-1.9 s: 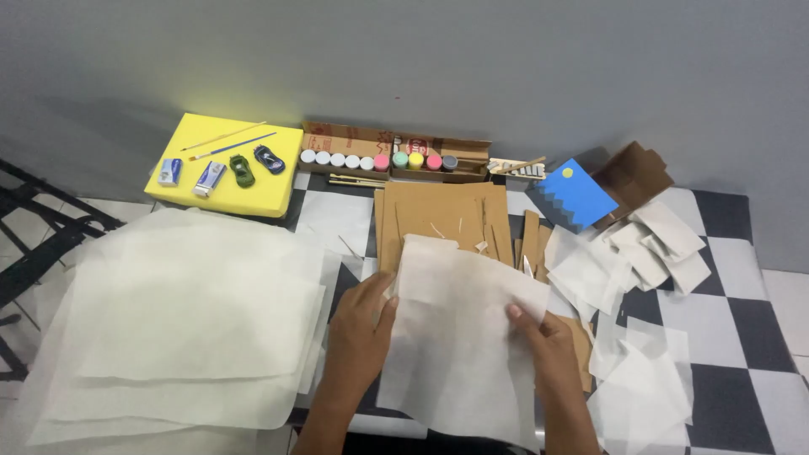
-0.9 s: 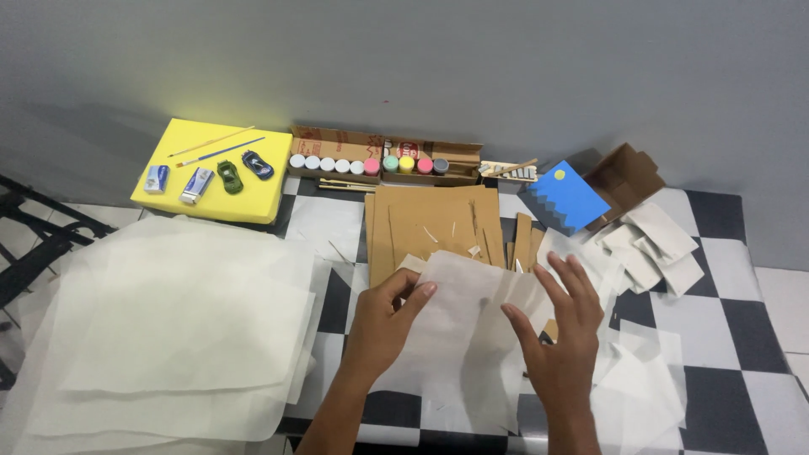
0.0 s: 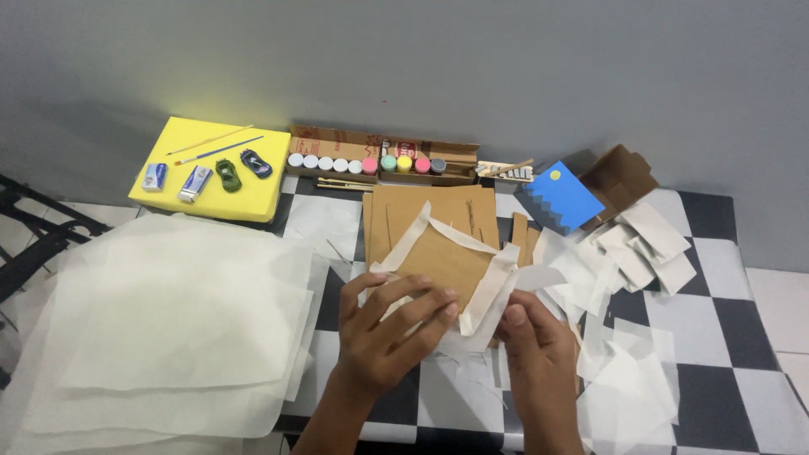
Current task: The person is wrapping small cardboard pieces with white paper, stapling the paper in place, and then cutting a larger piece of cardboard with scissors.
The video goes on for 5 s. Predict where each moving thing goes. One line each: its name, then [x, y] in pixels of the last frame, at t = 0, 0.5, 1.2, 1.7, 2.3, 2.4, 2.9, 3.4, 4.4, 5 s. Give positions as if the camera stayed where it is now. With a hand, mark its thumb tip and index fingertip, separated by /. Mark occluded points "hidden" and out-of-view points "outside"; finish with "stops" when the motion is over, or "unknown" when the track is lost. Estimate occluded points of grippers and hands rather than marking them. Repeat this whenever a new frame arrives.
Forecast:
white paper sheet: [474, 316] [445, 312] [398, 387] [388, 385] [391, 381] [391, 382] [391, 382] [390, 397] [390, 405] [394, 394]
small paper-edged cardboard square: [442, 272] [459, 369] [460, 352] [448, 351] [450, 345] [450, 344] [448, 342] [458, 362] [457, 379] [450, 360]
left hand: [454, 304]/[448, 313] [431, 340]/[426, 322] [435, 349]/[423, 299] [416, 340]/[414, 302] [416, 324]/[418, 296] [417, 322]/[421, 289] [413, 318]/[421, 296] [422, 333]/[433, 320] [424, 357]/[435, 351] [443, 323]/[443, 327]
right hand: [513, 305]/[485, 303] [494, 343]/[480, 319] [479, 334]/[473, 296] [464, 330]/[464, 313] [466, 324]/[466, 297] [466, 321]/[464, 298] [472, 316]/[473, 292] [487, 334]/[480, 294] [460, 337]/[452, 333] [454, 325]/[448, 320]

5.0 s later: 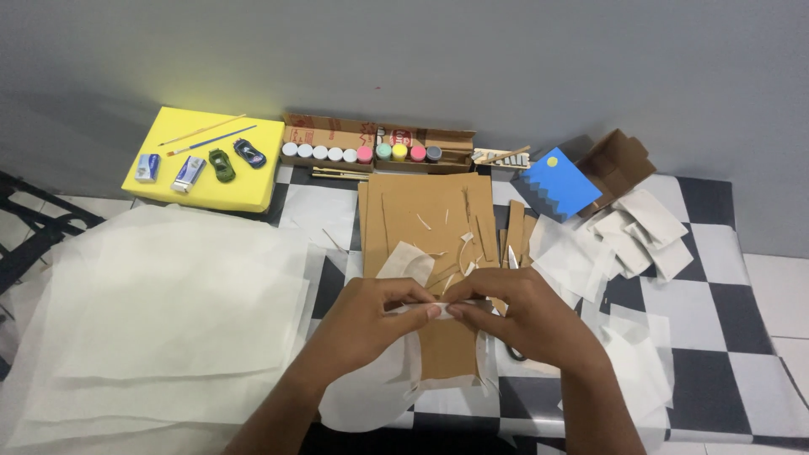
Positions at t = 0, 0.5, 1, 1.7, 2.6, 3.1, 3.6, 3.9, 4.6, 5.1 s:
white paper sheet: [392, 382] [385, 385] [430, 282] [396, 262] [424, 247] [405, 236] [376, 224] [374, 226] [363, 229] [370, 238]
small paper-edged cardboard square: [447, 348] [427, 335] [434, 286] hidden hidden hidden hidden hidden hidden hidden
purple stapler: hidden [476, 293] [478, 334] [502, 334] [526, 314] [516, 325] [471, 336] [479, 325] [480, 326] [471, 328]
left hand: [441, 310]/[441, 315] [411, 304]/[414, 305] [422, 295]/[419, 297] [444, 311]/[439, 316] [475, 384]/[449, 372] [466, 310]/[460, 305] [458, 300]/[452, 292] [457, 302]/[447, 307] [451, 304]/[444, 299] [455, 305]/[451, 308]
right hand: [451, 312]/[446, 307] [464, 304]/[477, 279] [481, 328]/[461, 312] [490, 337]/[474, 334] [491, 291]/[494, 315] [478, 304]/[484, 330] [488, 324]/[467, 319] [480, 324]/[475, 313] [455, 335]/[487, 317] [473, 324]/[465, 313]

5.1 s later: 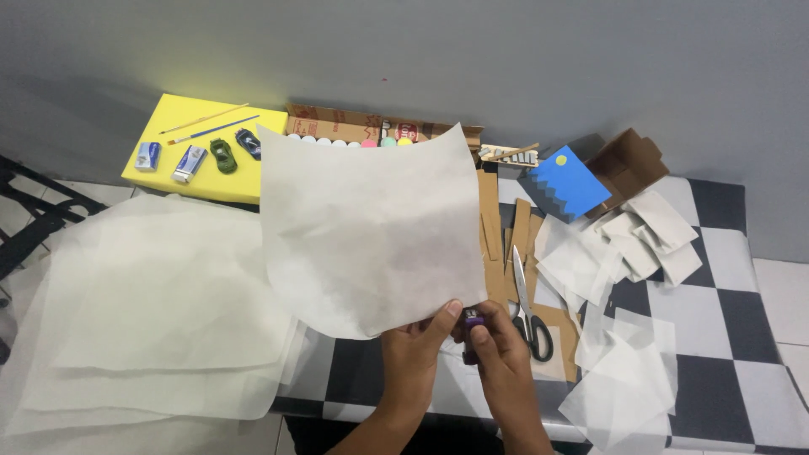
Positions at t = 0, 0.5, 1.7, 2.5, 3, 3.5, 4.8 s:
white paper sheet: [373, 235] [375, 232] [388, 232] [381, 228] [422, 229] [423, 226] [413, 233]
purple stapler: [473, 329] [478, 332] [488, 332] [497, 327] [539, 308] [552, 310] [487, 327]
left hand: [458, 305]/[454, 309] [462, 311]/[457, 305] [468, 312]/[464, 307] [453, 297]/[446, 293] [448, 301]/[417, 261] [451, 303]/[428, 265] [449, 317]/[440, 293]
right hand: [476, 325]/[467, 313] [485, 321]/[471, 321] [490, 313]/[479, 319] [515, 325]/[473, 301] [497, 296]/[517, 318] [509, 293]/[533, 322] [497, 314]/[473, 333]

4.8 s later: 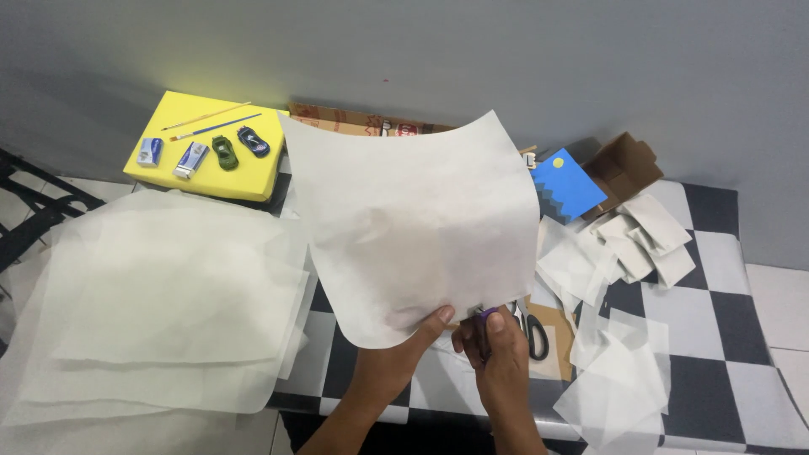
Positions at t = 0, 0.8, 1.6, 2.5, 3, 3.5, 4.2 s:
white paper sheet: [415, 230] [406, 228] [410, 235] [387, 249] [400, 254] [401, 257] [413, 268]
purple stapler: [485, 324] [469, 328] [458, 327] [468, 299] stops
left hand: [449, 313]/[440, 289] [447, 310]/[444, 313] [441, 310]/[427, 283] [389, 308]/[375, 273] [404, 298]/[385, 257] [404, 301]/[391, 268] [400, 296]/[392, 259]
right hand: [495, 311]/[472, 330] [477, 315]/[456, 333] [466, 314]/[457, 338] [470, 291]/[466, 307] [468, 298]/[463, 310] [469, 295]/[470, 303] [467, 299]/[477, 289]

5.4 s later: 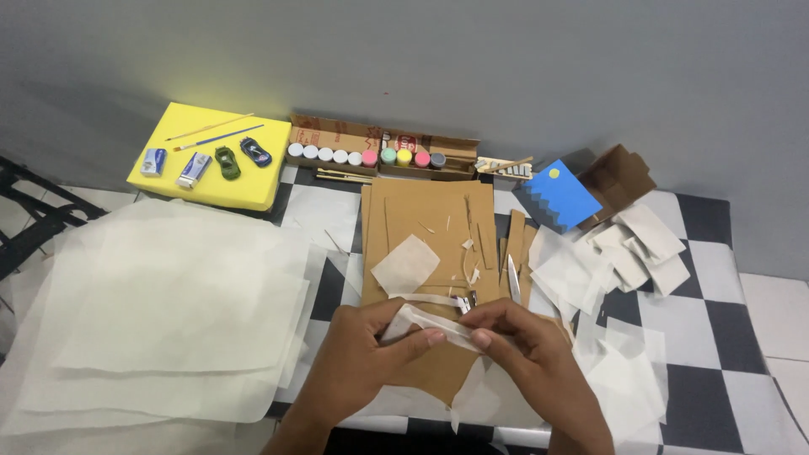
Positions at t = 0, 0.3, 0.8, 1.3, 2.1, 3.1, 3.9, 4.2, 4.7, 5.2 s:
white paper sheet: [474, 398] [468, 403] [468, 401] [436, 429] [437, 454] [477, 408] [474, 403] [475, 399] [476, 390] [477, 353]
small paper-edged cardboard square: [436, 367] [426, 371] [431, 370] [435, 385] [437, 411] [432, 363] [433, 367] [433, 360] [435, 353] [427, 335]
left hand: [440, 335]/[437, 330] [430, 339]/[428, 336] [432, 331]/[435, 335] [432, 344]/[435, 342] [433, 373]/[437, 367] [443, 352]/[445, 328] [447, 361]/[447, 329] [442, 345]/[440, 319] [433, 337]/[437, 318] [426, 319]/[428, 305]
right hand: [475, 331]/[465, 327] [463, 343]/[449, 336] [464, 339]/[460, 339] [475, 348]/[467, 346] [461, 398]/[469, 370] [481, 353]/[480, 341] [481, 343]/[482, 355] [488, 337]/[486, 351] [489, 351]/[494, 342] [493, 332]/[507, 338]

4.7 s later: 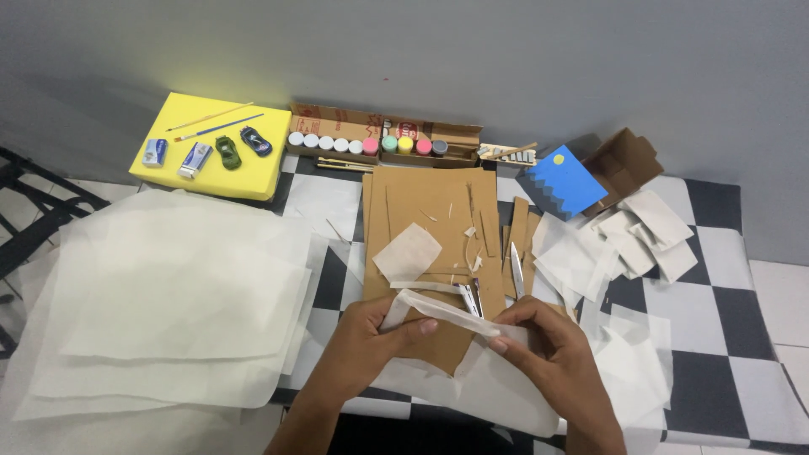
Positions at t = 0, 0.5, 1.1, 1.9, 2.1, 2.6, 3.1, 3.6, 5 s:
white paper sheet: [478, 377] [479, 339] [425, 279] [425, 263] [414, 267] [421, 274] [420, 280] [416, 262] [422, 260]
small paper-edged cardboard square: [436, 340] [428, 322] [365, 268] [367, 274] [374, 301] [385, 313] [390, 314] [385, 304] [389, 302]
black-handled scissors: [518, 274] [518, 274] [523, 305] [549, 333] [573, 332] [459, 424] [438, 392] [437, 361] [443, 348]
left hand: [434, 324]/[439, 306] [426, 306]/[429, 292] [350, 262]/[348, 255] [376, 301]/[367, 285] [395, 324]/[379, 304] [415, 340]/[417, 337] [422, 346]/[417, 342] [425, 330]/[418, 324] [424, 320]/[421, 317]
right hand: [491, 337]/[496, 329] [495, 319]/[509, 325] [514, 307]/[525, 292] [558, 329]/[547, 311] [566, 352]/[563, 326] outside/[451, 440] [435, 428]/[428, 406] [431, 402]/[428, 386] [435, 382]/[435, 373]

